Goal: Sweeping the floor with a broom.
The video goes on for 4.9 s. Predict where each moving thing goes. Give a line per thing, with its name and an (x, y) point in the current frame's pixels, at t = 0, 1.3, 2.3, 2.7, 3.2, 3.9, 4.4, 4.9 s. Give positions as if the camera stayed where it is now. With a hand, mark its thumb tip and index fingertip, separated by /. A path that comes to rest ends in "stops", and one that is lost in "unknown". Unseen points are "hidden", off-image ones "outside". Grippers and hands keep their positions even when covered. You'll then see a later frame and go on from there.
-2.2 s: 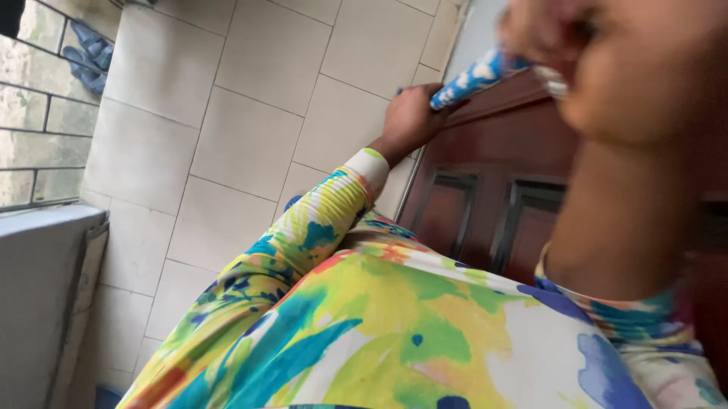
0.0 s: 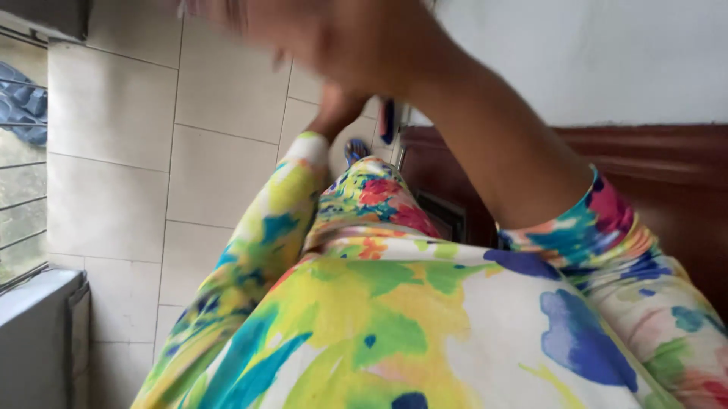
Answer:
broom with blue floral handle: (370, 91) (323, 96) (364, 67) (356, 88) (362, 98) (350, 104) (367, 117) (403, 143)
left hand: (380, 84)/(377, 76) (289, 60)/(297, 77) (354, 68)/(358, 57) (350, 99)/(349, 96) (364, 139)/(358, 127) (352, 142)/(347, 128) (377, 161)/(374, 136) (406, 190)/(414, 146)
right hand: (289, 122)/(242, 45) (327, 106)/(323, 89) (366, 77)/(362, 70) (359, 87)/(353, 85) (365, 92)/(352, 96) (339, 90)/(343, 94) (364, 96)/(369, 99) (417, 156)/(404, 149)

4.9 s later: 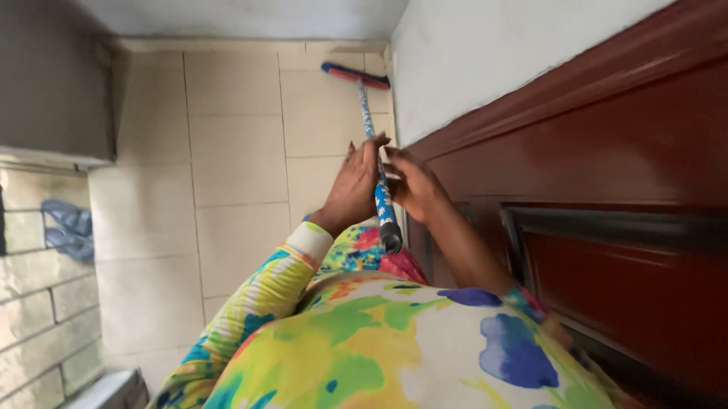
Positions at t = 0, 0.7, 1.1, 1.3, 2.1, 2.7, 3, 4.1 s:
broom with blue floral handle: (373, 139) (424, 142) (402, 135) (421, 140) (418, 140) (424, 149) (420, 150) (383, 152)
left hand: (390, 182)/(384, 138) (454, 171)/(436, 163) (424, 161)/(414, 157) (445, 166)/(433, 159) (441, 167)/(430, 160) (444, 174)/(439, 164) (434, 171)/(434, 164) (433, 174)/(415, 174)
right hand: (395, 151)/(383, 150) (494, 227)/(494, 246) (466, 208)/(465, 220) (485, 231)/(487, 247) (477, 235)/(498, 248) (499, 251)/(513, 259) (490, 228)/(505, 243) (504, 206)/(495, 225)

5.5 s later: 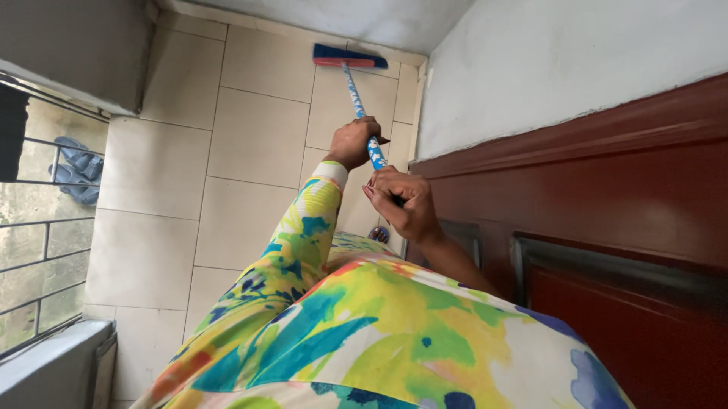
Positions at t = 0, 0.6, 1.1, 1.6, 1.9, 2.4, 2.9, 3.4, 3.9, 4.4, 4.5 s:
broom with blue floral handle: (362, 116) (300, 134) (326, 127) (306, 109) (289, 121) (381, 106) (422, 117) (347, 95) (353, 96) (363, 98) (380, 89)
left hand: (386, 142)/(375, 141) (338, 152)/(326, 154) (339, 127)/(331, 115) (324, 109)/(313, 90) (309, 121)/(295, 103) (404, 117)/(375, 100) (437, 128)/(420, 116) (363, 99)/(350, 92) (373, 95)/(365, 89) (373, 105)/(364, 108) (376, 98)/(373, 100)
right hand: (373, 190)/(390, 206) (342, 210)/(363, 218) (410, 148)/(424, 167) (365, 9)/(400, 56) (339, 36)/(371, 78) (413, 48)/(420, 76) (425, 48)/(438, 76) (330, 48)/(354, 61) outside/(434, 43) (468, 6)/(477, 43) outside

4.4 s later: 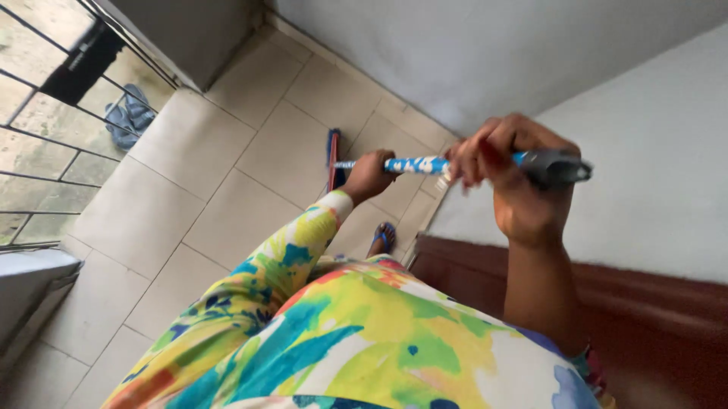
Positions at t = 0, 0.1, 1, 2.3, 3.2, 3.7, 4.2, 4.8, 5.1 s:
broom with blue floral handle: (392, 165) (409, 163) (412, 148) (365, 131) (427, 109) (394, 66) (497, 73) (476, 41) (488, 39)
left hand: (402, 170)/(393, 169) (408, 165)/(403, 166) (411, 147)/(406, 150) (382, 134)/(374, 132) (428, 120)/(425, 118) (387, 77)/(375, 84) (511, 84)/(495, 79) (467, 81)/(453, 72) (480, 75)/(468, 67)
right hand: (492, 142)/(493, 170) (565, 134)/(540, 154) (580, 61)/(566, 110) (485, 26)/(478, 75) (561, 10)/(535, 44) outside unknown

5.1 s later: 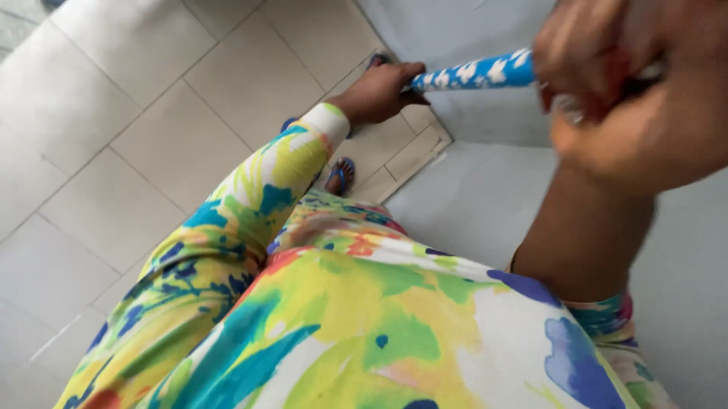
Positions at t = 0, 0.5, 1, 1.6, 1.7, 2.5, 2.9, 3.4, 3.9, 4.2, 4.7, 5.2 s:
broom with blue floral handle: (417, 83) (359, 37) (341, 18) (359, 7) (342, 1) outside outside outside outside outside stops
left hand: (429, 98)/(421, 81) (382, 67)/(374, 52) (374, 63)/(374, 35) (368, 20)/(356, 3) (381, 30)/(372, 12) outside outside outside outside outside stops
right hand: (680, 34)/(598, 74) outside/(568, 5) outside unknown

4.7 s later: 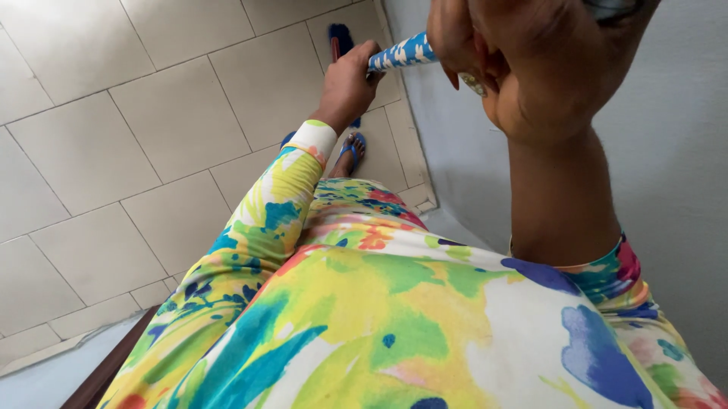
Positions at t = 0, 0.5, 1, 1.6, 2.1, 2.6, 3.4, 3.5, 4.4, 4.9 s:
right hand: outside/(499, 53) outside/(475, 28) outside outside outside outside outside outside outside outside/(469, 20)

